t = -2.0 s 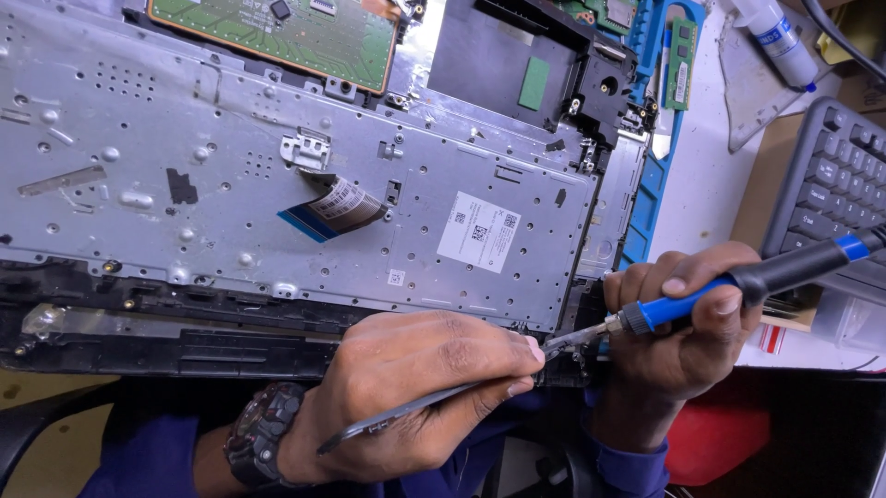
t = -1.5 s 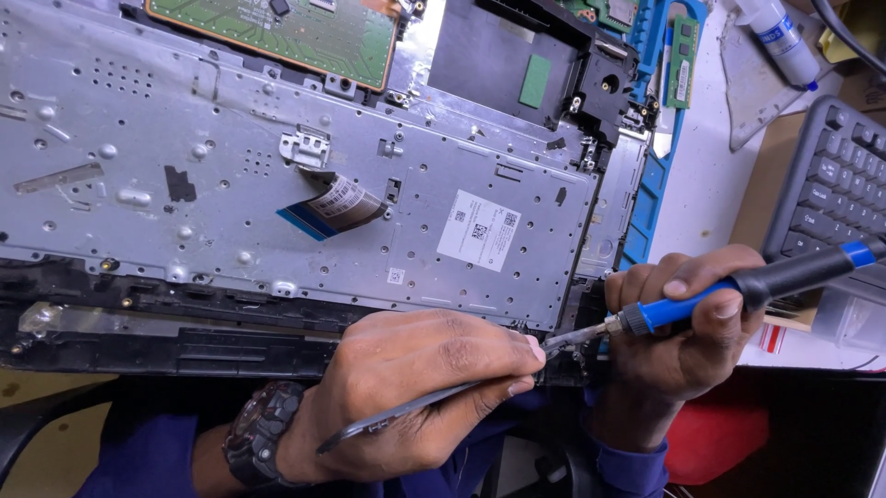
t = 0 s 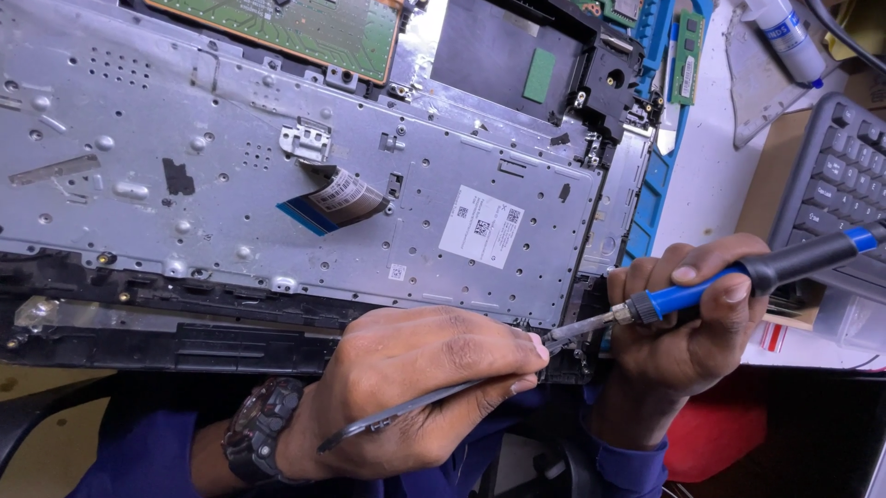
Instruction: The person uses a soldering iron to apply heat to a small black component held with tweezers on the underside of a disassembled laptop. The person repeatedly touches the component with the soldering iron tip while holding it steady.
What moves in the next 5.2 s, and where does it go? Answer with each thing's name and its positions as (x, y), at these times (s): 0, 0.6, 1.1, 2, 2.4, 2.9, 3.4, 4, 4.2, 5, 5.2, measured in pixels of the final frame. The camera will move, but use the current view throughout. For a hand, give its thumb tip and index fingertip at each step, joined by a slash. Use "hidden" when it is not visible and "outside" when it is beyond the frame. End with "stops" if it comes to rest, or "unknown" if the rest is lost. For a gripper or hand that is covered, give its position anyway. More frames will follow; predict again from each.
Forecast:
blue and black soldering iron: (717, 286) (751, 302) (752, 309) (744, 316) (756, 304) (735, 286) (725, 283) (728, 288) stops
thin black plastic strip: (425, 398) (433, 394) (488, 377) (490, 375) (503, 371) (518, 362) (521, 361) (509, 354) (502, 352) (515, 354) (518, 357)
left hand: (533, 376)/(537, 362) (535, 377)/(541, 367) (572, 364)/(571, 357) (571, 361)/(577, 354) (579, 364)/(578, 355) (574, 348)/(567, 334) (568, 345)/(567, 332) (534, 343)/(530, 325) (528, 343)/(525, 325) (540, 348)/(540, 328) (545, 349)/(544, 329)
right hand: (739, 285)/(691, 282) (769, 318)/(723, 301) (726, 317)/(722, 306) (718, 321)/(716, 310) (733, 316)/(717, 298) (712, 284)/(702, 282) (702, 279)/(698, 279) (702, 285)/(703, 283) (700, 286)/(701, 278) (706, 286)/(704, 283) (700, 288)/(699, 285)

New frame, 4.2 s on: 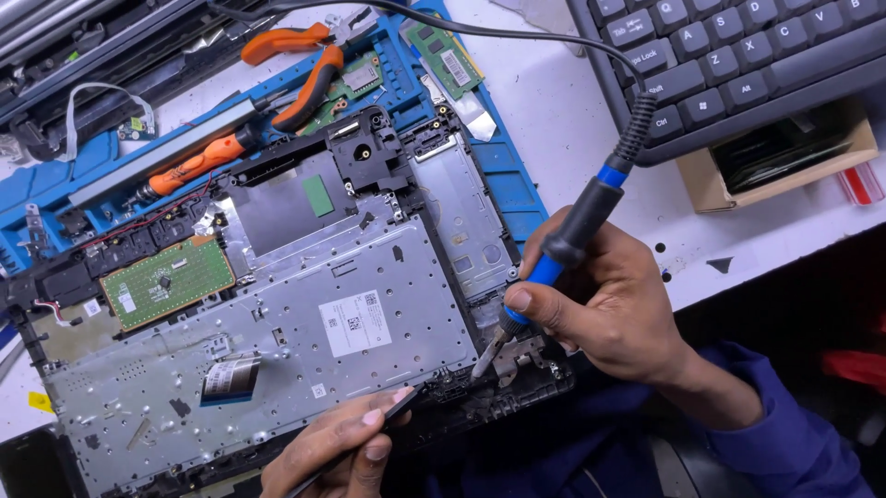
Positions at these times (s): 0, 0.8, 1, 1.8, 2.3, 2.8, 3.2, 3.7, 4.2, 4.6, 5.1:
blue and black soldering iron: (548, 268) (561, 269) (561, 270) (568, 271) (565, 274) (565, 272) (562, 273) (563, 269) (558, 271) (565, 267) (569, 272)
thin black plastic strip: (346, 454) (343, 456) (342, 458) (331, 469) (323, 474) (324, 473) (331, 469) stops
right hand: (511, 291)/(530, 271) (526, 282)/(538, 273) (524, 286)/(537, 277) (531, 288)/(542, 278) (528, 295)/(542, 280) (529, 292)/(544, 280) (526, 295)/(540, 280) (529, 293)/(542, 277) (521, 295)/(536, 283) (531, 287)/(546, 275) (535, 288)/(547, 278)

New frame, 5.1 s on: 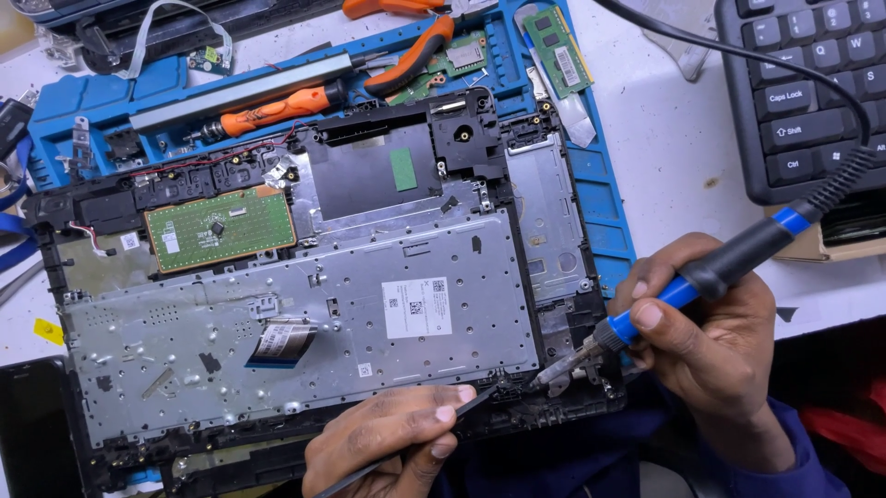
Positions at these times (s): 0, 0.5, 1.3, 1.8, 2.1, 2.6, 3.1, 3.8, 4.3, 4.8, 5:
blue and black soldering iron: (678, 293) (674, 297) (670, 297) (679, 287) (686, 310) (671, 318) (668, 327) (666, 328) (673, 324) stops
thin black plastic strip: (396, 452) (395, 452) (396, 453) (384, 462) (372, 470) (359, 478) stops
left hand: (447, 428)/(444, 405) (449, 427)/(447, 405) (452, 421)/(449, 406) (453, 429)/(448, 411) (442, 436)/(441, 425) (426, 448)/(425, 438) stops
right hand: (639, 304)/(647, 295) (632, 310)/(641, 301) (629, 311)/(638, 301) (646, 308)/(646, 267) (681, 341)/(661, 310) (647, 329)/(650, 312) (638, 337)/(647, 321) (638, 345)/(647, 323) (649, 338)/(652, 321) stops

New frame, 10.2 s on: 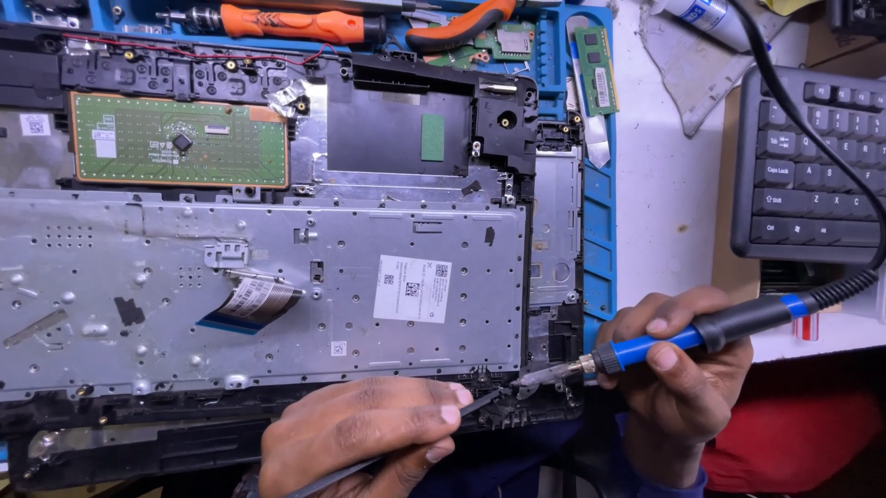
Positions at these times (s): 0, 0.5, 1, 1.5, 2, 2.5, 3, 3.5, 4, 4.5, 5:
blue and black soldering iron: (681, 340) (683, 319) (685, 327) (684, 326) (683, 331) (680, 325) (677, 323) (666, 339) (684, 341) (692, 367) (698, 359)
thin black plastic strip: (371, 461) (385, 454) (387, 445) (387, 448) (382, 455) (380, 458) (366, 469) (353, 477) (350, 476) (354, 475) (372, 458)
left hand: (453, 433)/(451, 415) (457, 429)/(457, 412) (456, 412)/(457, 396) (461, 414)/(460, 399) (465, 427)/(465, 414) (465, 430)/(462, 419) (457, 443)/(455, 434) (436, 457)/(443, 447) (440, 449)/(443, 439) (437, 452)/(444, 442) (456, 426)/(453, 415)
right hand: (656, 347)/(660, 333) (662, 329)/(663, 314) (671, 341)/(656, 324) (665, 336)/(654, 320) (659, 339)/(656, 324) (654, 335)/(648, 320) (669, 341)/(653, 320) (657, 362)/(647, 341) (672, 357)/(665, 337) (668, 371)/(672, 357) (683, 367)/(678, 349)

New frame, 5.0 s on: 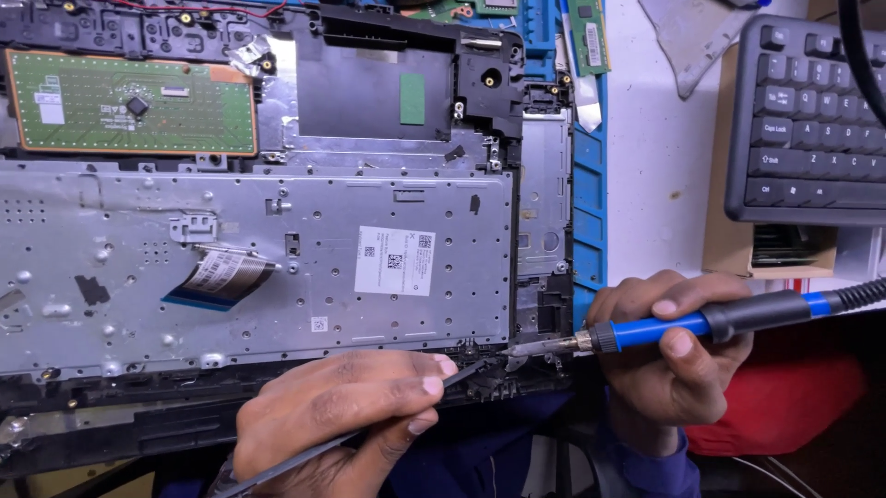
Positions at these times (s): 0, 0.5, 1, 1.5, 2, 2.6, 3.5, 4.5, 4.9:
blue and black soldering iron: (688, 325) (681, 331) (644, 238) (628, 238) (634, 238) (637, 244) (672, 263) (663, 281) (656, 282)
thin black plastic strip: (349, 434) (345, 437) (346, 433) (348, 416) (347, 411) (349, 414) (350, 419) (349, 407) (349, 407)
left hand: (437, 399)/(434, 389) (437, 403)/(435, 395) (441, 395)/(437, 384) (428, 382)/(421, 371) (425, 380)/(419, 368) (428, 380)/(421, 371) (431, 385)/(428, 377) (419, 377)/(411, 365) (422, 374)/(415, 363)
right hand: (673, 334)/(668, 316) (668, 339)/(666, 323) (613, 235)/(618, 248) (600, 223)/(603, 237) (601, 222)/(613, 240) (604, 229)/(614, 246) (645, 259)/(643, 269) (662, 291)/(685, 238) (652, 291)/(682, 241)

